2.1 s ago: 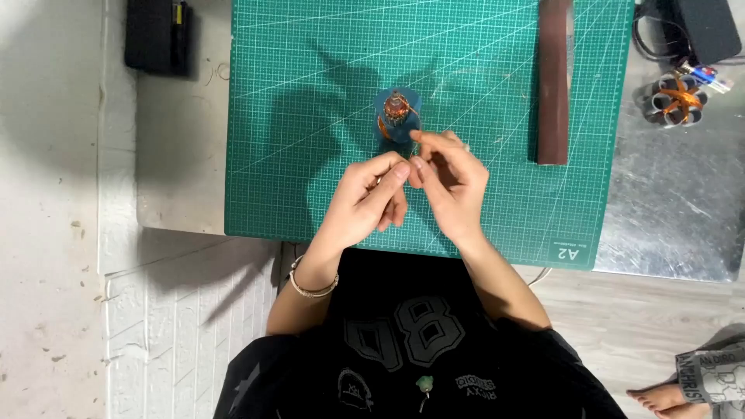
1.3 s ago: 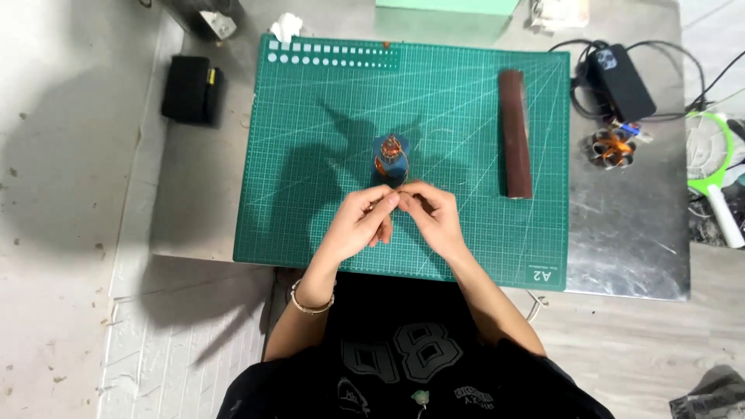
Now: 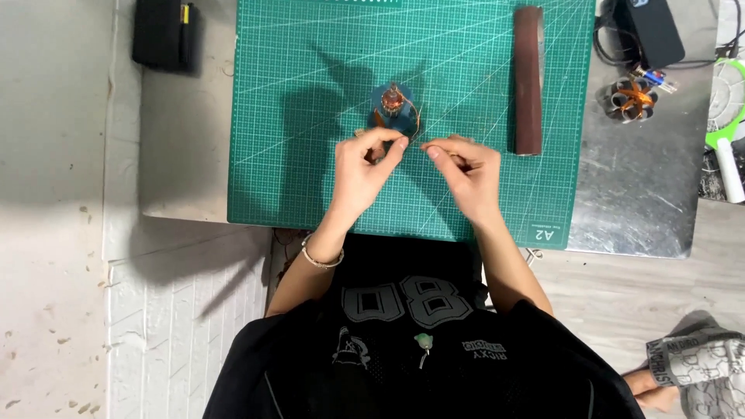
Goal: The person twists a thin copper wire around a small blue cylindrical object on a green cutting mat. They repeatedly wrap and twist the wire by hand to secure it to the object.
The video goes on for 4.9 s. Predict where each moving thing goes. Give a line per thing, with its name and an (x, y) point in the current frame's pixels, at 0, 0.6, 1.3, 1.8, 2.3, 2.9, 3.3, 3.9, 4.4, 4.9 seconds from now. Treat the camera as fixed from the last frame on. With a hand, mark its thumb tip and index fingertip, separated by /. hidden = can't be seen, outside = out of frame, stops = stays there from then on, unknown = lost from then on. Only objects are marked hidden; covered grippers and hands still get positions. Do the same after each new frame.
thin copper wire: (416, 133) (432, 111) (430, 112) (431, 115) (433, 103) (436, 96) (438, 99) (432, 112) (424, 114) (421, 125)
left hand: (405, 141)/(405, 141) (342, 129)/(348, 129) (275, 138)/(282, 143) (252, 145)/(256, 150) (295, 167)/(285, 141) (419, 121)/(453, 113) (439, 115)/(441, 111) (434, 127)/(432, 124) (421, 131)/(423, 130) (414, 137)/(415, 136)
right hand: (428, 148)/(422, 148) (495, 129)/(487, 131) (548, 128)/(540, 128) (567, 140)/(561, 144) (541, 160)/(527, 159) (539, 192)/(525, 192) (534, 194)/(528, 181) (443, 141)/(440, 134) (432, 131)/(427, 131) (426, 140)/(424, 140)

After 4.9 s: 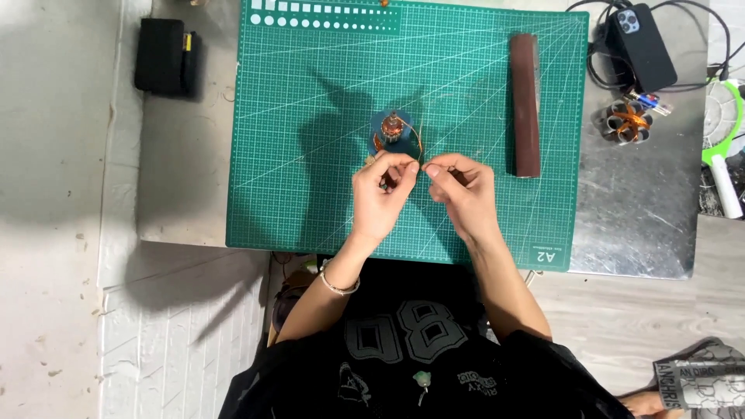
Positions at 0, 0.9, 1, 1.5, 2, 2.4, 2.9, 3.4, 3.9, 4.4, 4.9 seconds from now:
thin copper wire: (421, 154) (417, 160) (418, 158) (425, 142) (431, 141) (426, 145) (420, 142) (417, 142) (411, 138) stops
left hand: (415, 166)/(416, 165) (407, 166)/(408, 168) (399, 169)/(403, 170) (331, 168)/(333, 171) (282, 173)/(287, 179) (240, 191)/(240, 173) (413, 165)/(427, 157) (406, 158)/(407, 154) (403, 165)/(403, 165) (404, 167)/(405, 166) (396, 164)/(395, 166)
right hand: (427, 168)/(425, 168) (434, 180)/(427, 175) (441, 178)/(433, 174) (486, 160)/(480, 160) (506, 160)/(500, 163) (497, 176)/(492, 176) (476, 197)/(471, 194) (454, 204)/(443, 208) (417, 145)/(408, 157) (411, 150)/(410, 165) (407, 155)/(409, 169)

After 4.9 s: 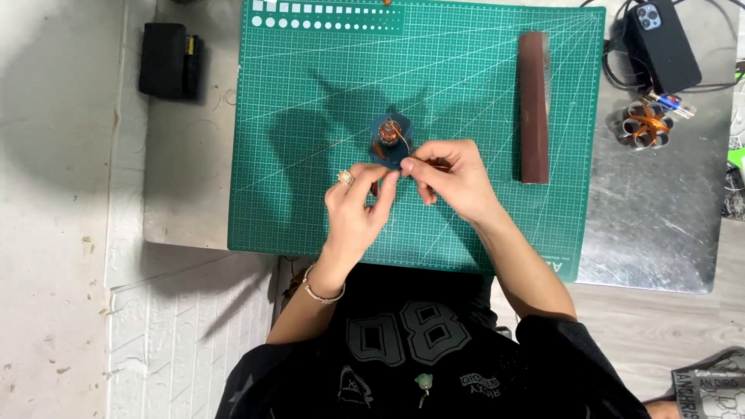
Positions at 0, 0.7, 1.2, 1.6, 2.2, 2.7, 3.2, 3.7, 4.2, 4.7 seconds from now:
thin copper wire: (407, 151) (408, 152) (413, 170) (406, 164) (407, 169) (408, 171) (412, 172) (415, 169) (431, 138) (436, 111)
left hand: (392, 173)/(392, 175) (398, 178)/(405, 181) (402, 181)/(403, 178) (339, 174)/(346, 176) (267, 187)/(278, 196) (236, 200)/(245, 208) (215, 204)/(226, 210) (195, 210)/(212, 227) (213, 209)/(226, 214) (355, 204)/(358, 201)
right hand: (405, 163)/(407, 177) (403, 167)/(400, 172) (412, 191)/(409, 187) (456, 177)/(453, 179) (551, 162)/(550, 171) (610, 168)/(607, 180) (639, 175)/(630, 181) (650, 182)/(643, 189) (666, 187)/(658, 201) (544, 181)/(538, 177)

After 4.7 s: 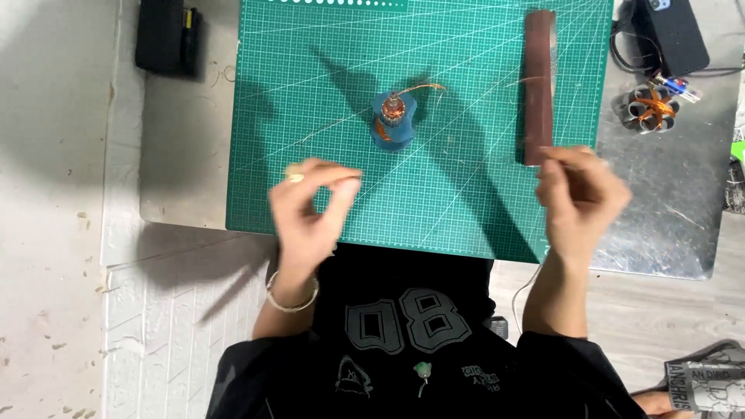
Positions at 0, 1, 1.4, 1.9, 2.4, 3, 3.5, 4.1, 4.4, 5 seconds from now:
thin copper wire: (440, 87) (431, 91) (434, 106) (436, 117) (439, 119) (436, 123) (431, 125) (417, 134) stops
left hand: (357, 178)/(360, 176) (393, 118)/(389, 114) (426, 108)/(419, 104) (429, 119)/(428, 118) (423, 118)/(426, 115) (427, 120)/(427, 118) (400, 110)/(403, 106) (415, 149)/(423, 143) (409, 153)/(416, 147) (420, 160)/(418, 154)
right hand: (549, 160)/(543, 155) (450, 97)/(444, 95) (451, 109)/(441, 108) (450, 119)/(444, 117) (457, 119)/(450, 120) (447, 130)/(446, 128) (445, 133)/(441, 133) (450, 132)/(441, 129) (422, 135)/(404, 119) (422, 140)/(411, 123)

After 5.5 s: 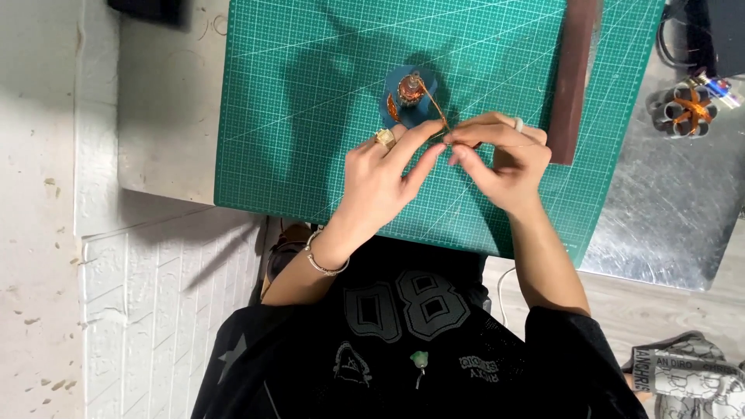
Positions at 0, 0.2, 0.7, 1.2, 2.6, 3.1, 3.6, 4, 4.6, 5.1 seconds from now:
left hand: (438, 145)/(443, 127) (437, 145)/(442, 132) (438, 143)/(445, 131) (432, 146)/(446, 141) (451, 130)/(457, 126) (449, 129)/(451, 130) (444, 133)/(446, 130) (437, 135)/(447, 132) (443, 136)/(448, 135) (437, 133)/(447, 130)
right hand: (451, 143)/(450, 136) (460, 141)/(453, 136) (457, 144)/(453, 137) (453, 146)/(452, 136) (454, 137)/(457, 133) (455, 137)/(455, 135) (454, 135)/(451, 131) (455, 133)/(454, 126) (462, 126)/(458, 128) (464, 123)/(462, 127)

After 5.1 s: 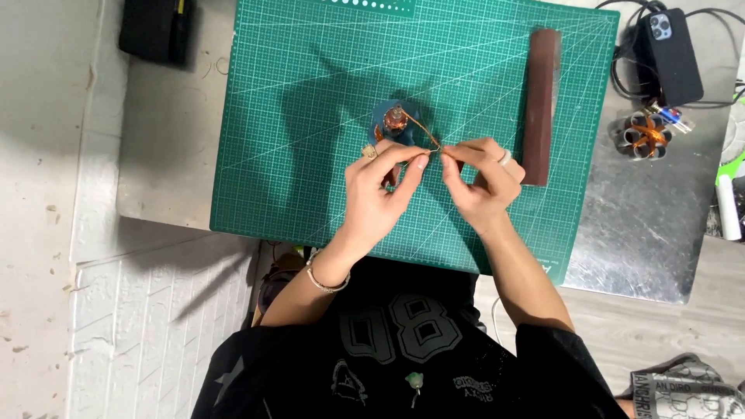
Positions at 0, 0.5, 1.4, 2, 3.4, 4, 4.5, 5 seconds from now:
left hand: (420, 157)/(429, 154) (424, 150)/(432, 148) (438, 137)/(442, 140) (432, 157)/(432, 155) (437, 171)/(434, 158) (450, 164)/(443, 160) (452, 156)/(441, 165) (434, 160)/(436, 166)
right hand: (443, 148)/(442, 151) (445, 147)/(447, 146) (444, 143)/(451, 148) (445, 144)/(449, 148) (429, 201)/(438, 168) (436, 312)/(418, 304) (381, 323)/(369, 314) (456, 156)/(459, 160)

